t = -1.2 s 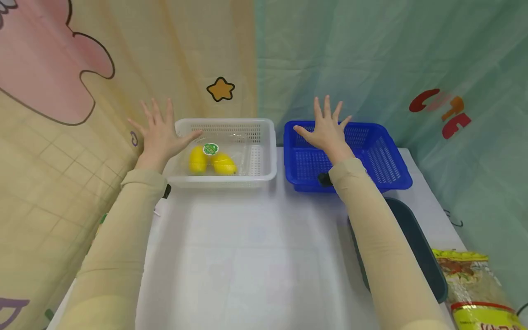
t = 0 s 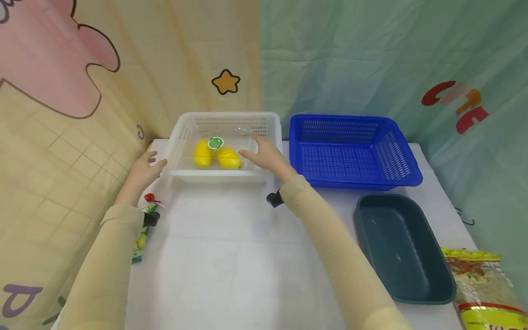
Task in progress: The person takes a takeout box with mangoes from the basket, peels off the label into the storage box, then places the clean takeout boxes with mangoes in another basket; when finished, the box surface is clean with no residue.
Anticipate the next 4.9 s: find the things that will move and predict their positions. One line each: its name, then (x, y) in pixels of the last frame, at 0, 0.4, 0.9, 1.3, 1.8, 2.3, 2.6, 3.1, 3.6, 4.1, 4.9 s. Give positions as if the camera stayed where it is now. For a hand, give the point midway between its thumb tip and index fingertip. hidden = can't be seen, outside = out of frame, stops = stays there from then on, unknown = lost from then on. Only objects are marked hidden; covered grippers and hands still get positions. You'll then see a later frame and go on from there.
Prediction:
clear plastic takeout box with mangoes: (220, 150) (220, 150) (221, 150) (222, 150) (233, 129) (276, 182) (288, 216) (285, 231) stops
round green and white sticker label: (215, 143) (215, 143) (216, 143) (216, 142) (229, 121) (269, 177) (280, 211) (280, 226) stops
left hand: (156, 153) (159, 165) (162, 164) (161, 164) (162, 162) (162, 161) (163, 161) (164, 161) (198, 185) (246, 221) (245, 221)
right hand: (244, 142) (246, 148) (248, 150) (248, 151) (268, 133) (322, 184) (332, 222) (328, 243) (328, 240) (327, 241) (292, 215)

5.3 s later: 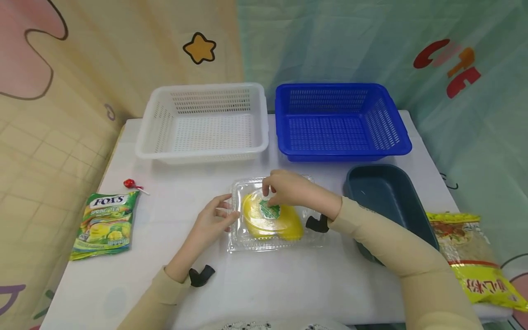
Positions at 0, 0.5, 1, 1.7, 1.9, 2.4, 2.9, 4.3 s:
clear plastic takeout box with mangoes: (275, 214) (275, 214) (275, 213) (276, 213) (276, 213) (276, 214) (277, 214) (327, 110)
round green and white sticker label: (270, 209) (270, 209) (271, 211) (363, 189) (374, 194) stops
left hand: (232, 205) (233, 205) (232, 206) (231, 204) (231, 204) (231, 205) (231, 206) (287, 100)
right hand: (265, 203) (266, 204) (271, 201) (370, 188) (382, 193) (411, 148) (410, 138) (409, 140)

